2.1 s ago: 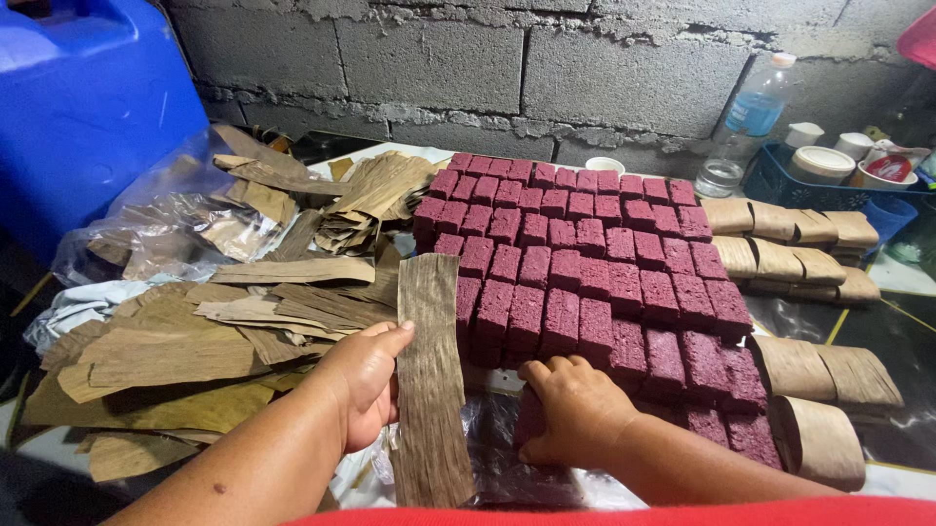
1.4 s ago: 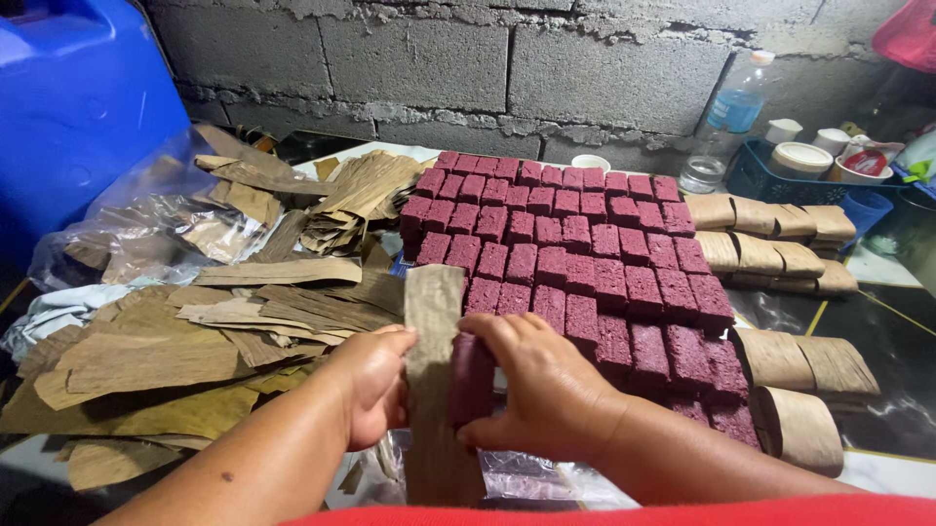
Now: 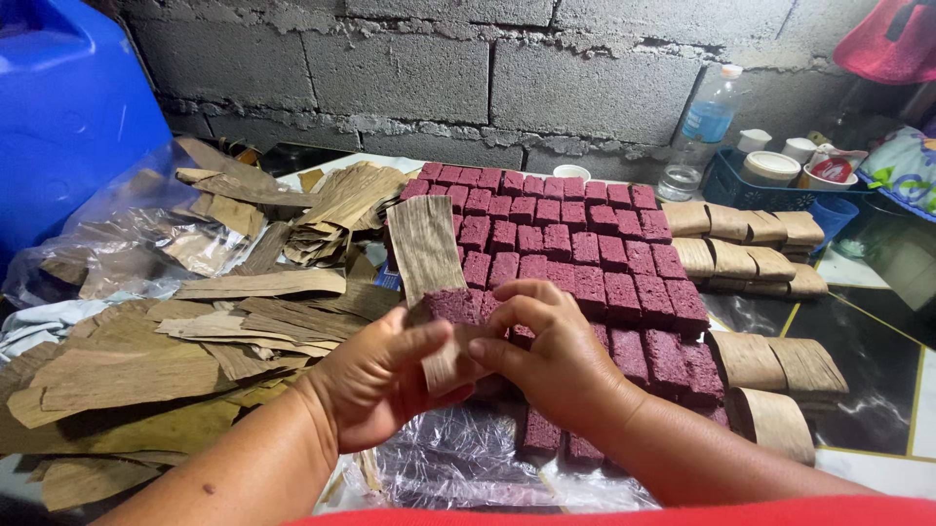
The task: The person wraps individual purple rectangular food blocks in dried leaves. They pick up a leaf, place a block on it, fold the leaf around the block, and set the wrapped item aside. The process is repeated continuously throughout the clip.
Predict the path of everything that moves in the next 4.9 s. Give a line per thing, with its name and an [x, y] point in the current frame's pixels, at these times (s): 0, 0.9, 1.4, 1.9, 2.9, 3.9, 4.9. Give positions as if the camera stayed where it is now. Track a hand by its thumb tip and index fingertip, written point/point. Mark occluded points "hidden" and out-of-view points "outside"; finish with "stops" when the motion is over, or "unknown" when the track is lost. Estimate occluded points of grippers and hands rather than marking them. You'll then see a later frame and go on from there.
wide streaked dried leaf strip: [442, 300] [540, 373] [702, 342] [847, 413] [804, 455] hidden [818, 458]
purple food block: [452, 310] [601, 308] [673, 308] hidden hidden hidden hidden
left hand: [438, 320]/[455, 308] [528, 348]/[556, 343] [622, 343]/[655, 388] [755, 419]/[763, 426] [772, 510]/[795, 446] [609, 416]/[633, 379] [350, 350]/[372, 326]
right hand: [475, 353]/[491, 336] [544, 427]/[533, 360] [721, 336]/[705, 324] [851, 374]/[824, 379] [795, 422]/[818, 416] [681, 326]/[692, 311] [553, 326]/[556, 315]

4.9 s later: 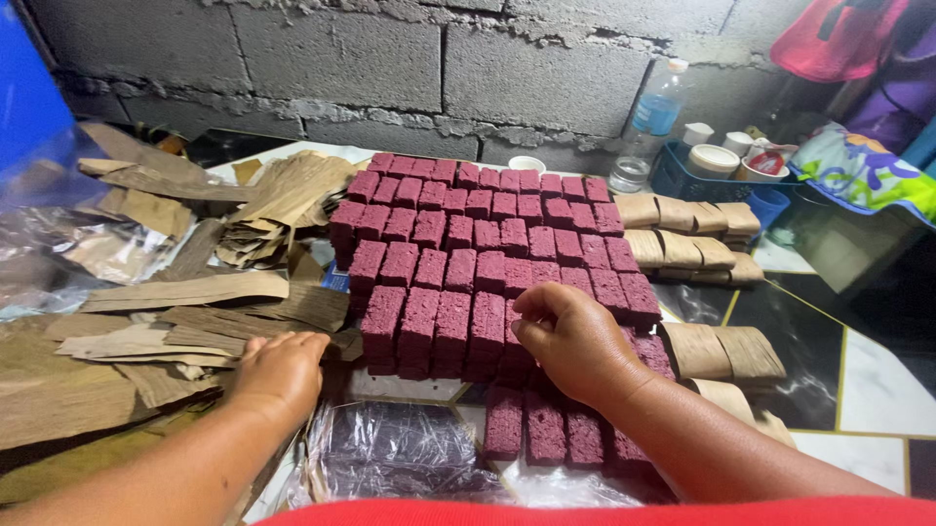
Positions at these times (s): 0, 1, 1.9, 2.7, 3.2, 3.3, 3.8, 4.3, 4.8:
dark brown dried leaf strip: [339, 345] [325, 393] [350, 392] [429, 399] [426, 385] [428, 384] [440, 340] [476, 350] [547, 387]
purple food block: [503, 424] [496, 423] [493, 427] [441, 410] [420, 355] [420, 350] [447, 354] [472, 355] hidden
left hand: [302, 359]/[326, 331] [329, 471]/[342, 465] [329, 373]/[321, 382] [408, 347]/[433, 361] [363, 293]/[426, 322] [364, 288]/[427, 314] [413, 293]/[482, 335] [481, 383]/[484, 331] [541, 368]/[535, 332]
right hand: [519, 326]/[522, 314] [497, 471]/[503, 388] [489, 478]/[501, 392] [445, 475]/[427, 345] [466, 518]/[426, 344] [474, 506]/[434, 390] [463, 394]/[461, 373] [484, 346]/[502, 254] [563, 376]/[539, 355]

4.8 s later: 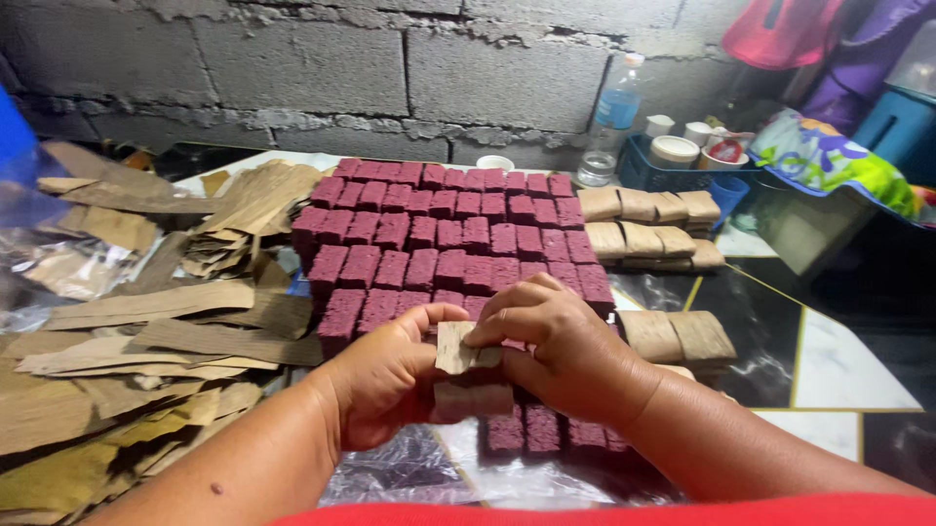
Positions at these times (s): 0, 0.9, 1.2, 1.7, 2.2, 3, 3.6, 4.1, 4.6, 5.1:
dark brown dried leaf strip: [469, 368] [743, 350] [758, 393] [724, 401] [722, 410] stops
pale tan dried leaf strip: [227, 342] [227, 342] [227, 342] [227, 342] [227, 342] [227, 342] [262, 322] [231, 245] [300, 269] [332, 304]
purple food block: [505, 430] [505, 430] [505, 430] [505, 430] [505, 430] [505, 430] [505, 430] [497, 411] [479, 413] [475, 397]
left hand: [476, 354]/[477, 320] [667, 403]/[668, 366] [670, 429]/[681, 395] [677, 415]/[685, 395] [662, 410]/[671, 368] [281, 377]/[285, 354] [267, 327]/[278, 321] [269, 286]/[282, 287] [319, 334]/[314, 316] [341, 340]/[364, 322]
right hand: [499, 360]/[475, 341] [729, 339]/[711, 329] [742, 365]/[731, 370] [697, 383]/[715, 376] [727, 324]/[746, 309] [530, 317]/[541, 289] [518, 400]/[521, 376] [483, 436]/[504, 400] [461, 452]/[486, 388] [469, 423]/[493, 386]

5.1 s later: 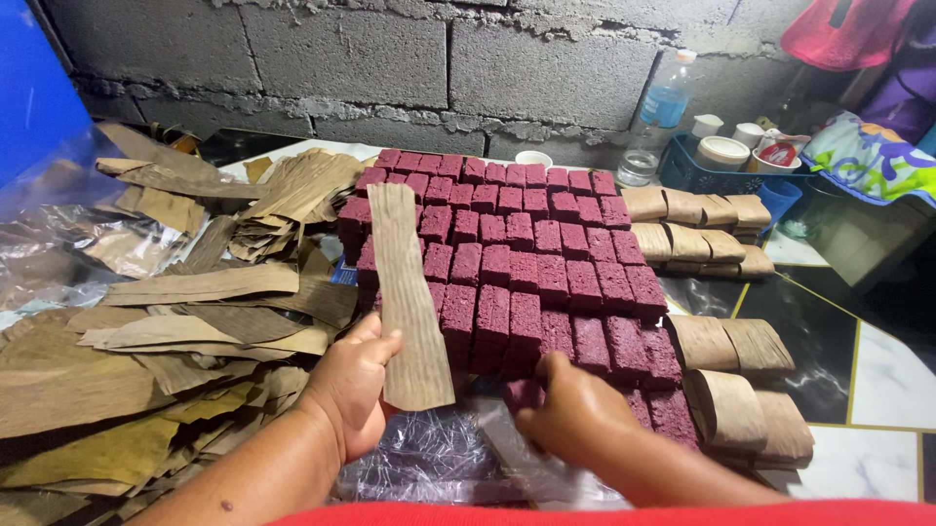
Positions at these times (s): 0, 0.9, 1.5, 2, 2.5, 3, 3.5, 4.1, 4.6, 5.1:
pale tan dried leaf strip: [408, 297] [476, 321] [470, 279] [518, 304] [575, 365] [690, 363] [809, 384] [790, 412] [782, 410] [792, 412]
purple food block: [525, 396] [475, 308] [476, 296] [506, 309] hidden hidden hidden hidden hidden hidden
left hand: [401, 332]/[421, 314] [408, 274]/[481, 304] [421, 259]/[494, 280] [520, 340]/[512, 284] [565, 342]/[563, 314] [617, 334]/[640, 327] [749, 418]/[728, 369] [753, 425]/[757, 412] [750, 428]/[759, 405] [606, 364]/[613, 334]
right hand: [525, 422]/[547, 386] [475, 334]/[532, 263] [515, 327]/[520, 307] [541, 296]/[545, 256] [580, 363]/[565, 338] [679, 403]/[672, 346] [806, 359]/[781, 358] [778, 374]/[779, 376] [767, 369]/[790, 360] [682, 317]/[701, 297]

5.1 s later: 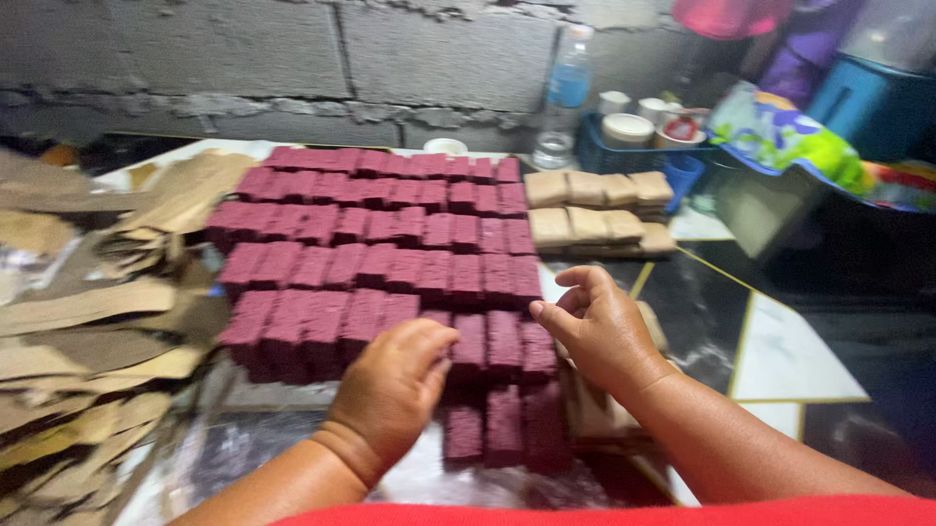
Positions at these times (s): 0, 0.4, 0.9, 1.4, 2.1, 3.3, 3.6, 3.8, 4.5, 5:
round-tipped brown dried leaf strip: [95, 351] [95, 351] [80, 348] [184, 329] [355, 385] [391, 401] [391, 400] [390, 401] [384, 403] [382, 398]
purple food block: [503, 424] [503, 424] [503, 424] [503, 424] [503, 424] [503, 424] [503, 424] [503, 424] [483, 414] [476, 417]
left hand: [445, 366]/[450, 334] [192, 376]/[190, 351] [145, 374]/[182, 368] [162, 229]/[157, 215] [351, 356]/[369, 360] [382, 375]/[405, 381] [382, 379]/[404, 385] [381, 380]/[403, 387] [372, 380]/[393, 392] [367, 370]/[390, 380]
right hand: [536, 308]/[562, 285] [431, 314]/[451, 290] [432, 339]/[450, 309] [325, 344]/[359, 295] [442, 408]/[431, 331] [470, 466]/[510, 403] [458, 455]/[506, 397] [461, 465]/[506, 401] [462, 455]/[505, 404] [466, 458]/[499, 438]

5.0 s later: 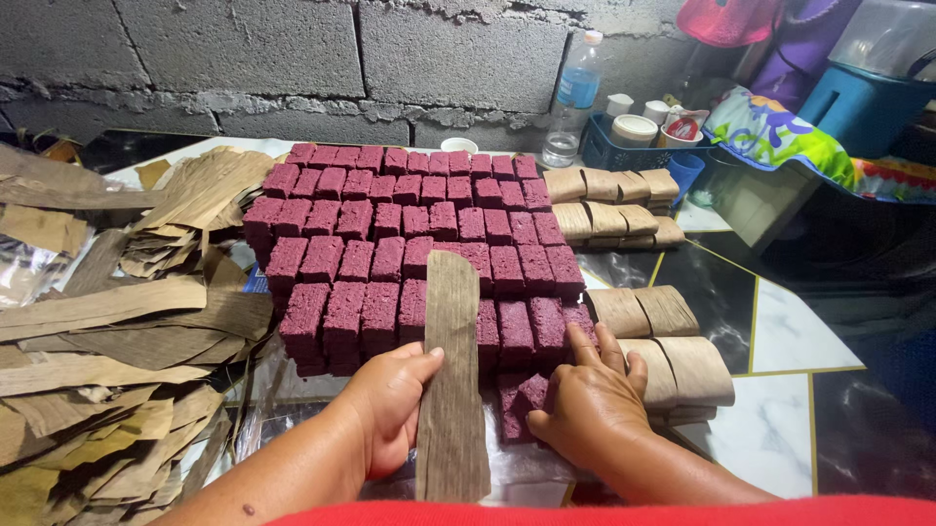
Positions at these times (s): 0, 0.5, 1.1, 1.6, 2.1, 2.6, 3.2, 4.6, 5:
round-tipped brown dried leaf strip: [452, 377] [473, 361] [434, 336] [458, 297] [534, 352] [568, 351] [651, 295] [710, 268] [706, 284]
purple food block: [537, 392] [478, 351] [433, 319] [470, 301] [536, 356] hidden hidden hidden hidden
left hand: [439, 350]/[461, 359] [431, 303]/[495, 350] [372, 262]/[449, 277] [464, 303]/[478, 272] [537, 376]/[546, 314] [565, 324]/[561, 303] [613, 295]/[621, 306] [659, 307]/[640, 262] [668, 325]/[646, 278]
right hand: [537, 428]/[563, 409] [470, 363]/[501, 345] [490, 436]/[471, 347] [500, 331]/[513, 318] [538, 290]/[524, 261] [594, 363]/[579, 338] [679, 286]/[658, 284] [742, 266]/[735, 265] [736, 279]/[726, 280]

